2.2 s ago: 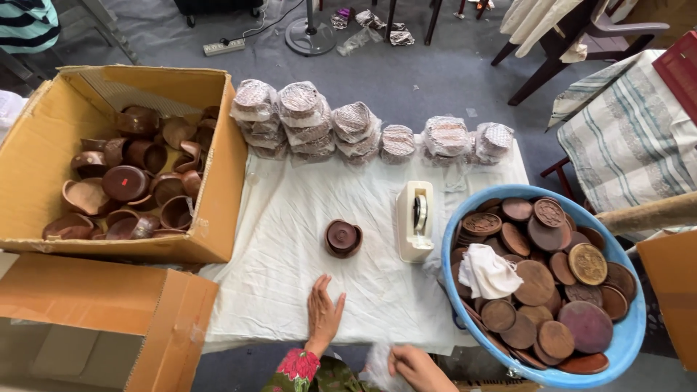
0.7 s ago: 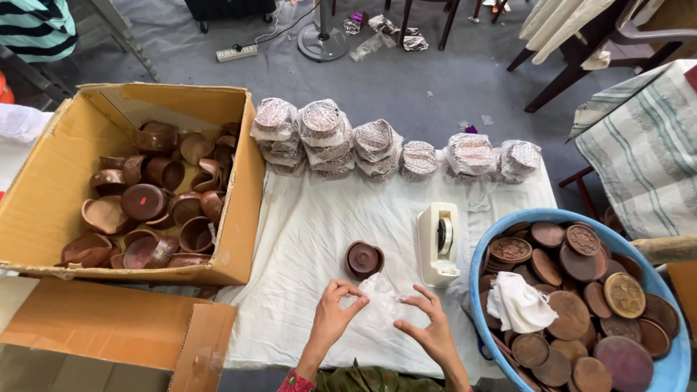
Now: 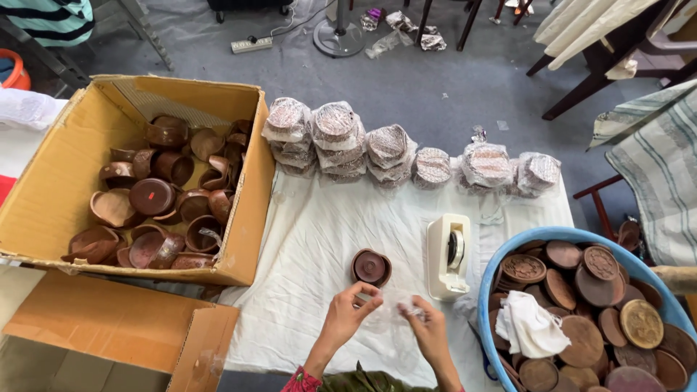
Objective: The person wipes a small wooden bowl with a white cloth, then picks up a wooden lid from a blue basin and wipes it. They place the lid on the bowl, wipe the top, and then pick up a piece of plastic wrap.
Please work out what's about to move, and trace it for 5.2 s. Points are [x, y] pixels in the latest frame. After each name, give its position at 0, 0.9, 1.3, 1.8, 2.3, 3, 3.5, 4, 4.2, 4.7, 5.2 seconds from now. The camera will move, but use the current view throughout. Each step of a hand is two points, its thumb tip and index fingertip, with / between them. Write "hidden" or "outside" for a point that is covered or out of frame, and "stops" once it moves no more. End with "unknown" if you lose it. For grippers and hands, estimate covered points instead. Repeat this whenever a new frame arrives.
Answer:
clear plastic wrap: [388, 316] [381, 318] [377, 329] [388, 326] [376, 324] [383, 321] [397, 326] [391, 327] [391, 327] [399, 332] [400, 333]
left hand: [382, 299]/[376, 292] [368, 290]/[362, 279] [372, 296]/[368, 286] [371, 300]/[365, 291] [372, 295]/[368, 296] [371, 294]/[369, 295] [380, 318]/[371, 316] [380, 314]/[382, 316] [377, 311]/[381, 309] [378, 316]/[373, 318] [383, 321]/[381, 322]
right hand: [402, 307]/[402, 301] [421, 300]/[448, 276] [392, 311]/[387, 293] [416, 293]/[412, 288] [384, 327]/[390, 285] [392, 320]/[398, 286] [399, 316]/[405, 299] [406, 311]/[417, 275] [400, 325]/[390, 280] [397, 321]/[394, 315] [404, 314]/[400, 308]

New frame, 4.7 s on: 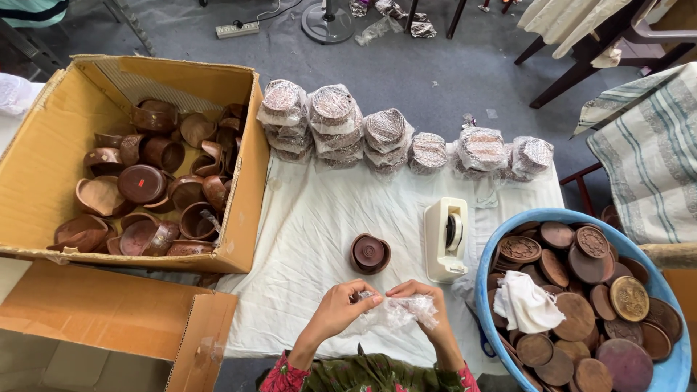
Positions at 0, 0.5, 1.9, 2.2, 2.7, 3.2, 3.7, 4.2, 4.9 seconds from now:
clear plastic wrap: [400, 314] [401, 315] [384, 313] [389, 316] [387, 308] [389, 309] [373, 319] [359, 306] [386, 309]
left hand: [380, 299]/[374, 301] [385, 303]/[382, 305] [365, 295]/[362, 273] [368, 298]/[371, 283] [370, 289]/[372, 279] [380, 295]/[382, 285] [337, 278]/[341, 292] [354, 259]/[349, 259] [377, 315]/[376, 287]
right hand: [398, 304]/[394, 298] [405, 297]/[400, 291] [393, 296]/[400, 290] [401, 300]/[412, 294] [392, 301]/[399, 288] [404, 320]/[406, 273] [474, 279]/[454, 286] [350, 327]/[373, 285] [402, 285]/[400, 277]

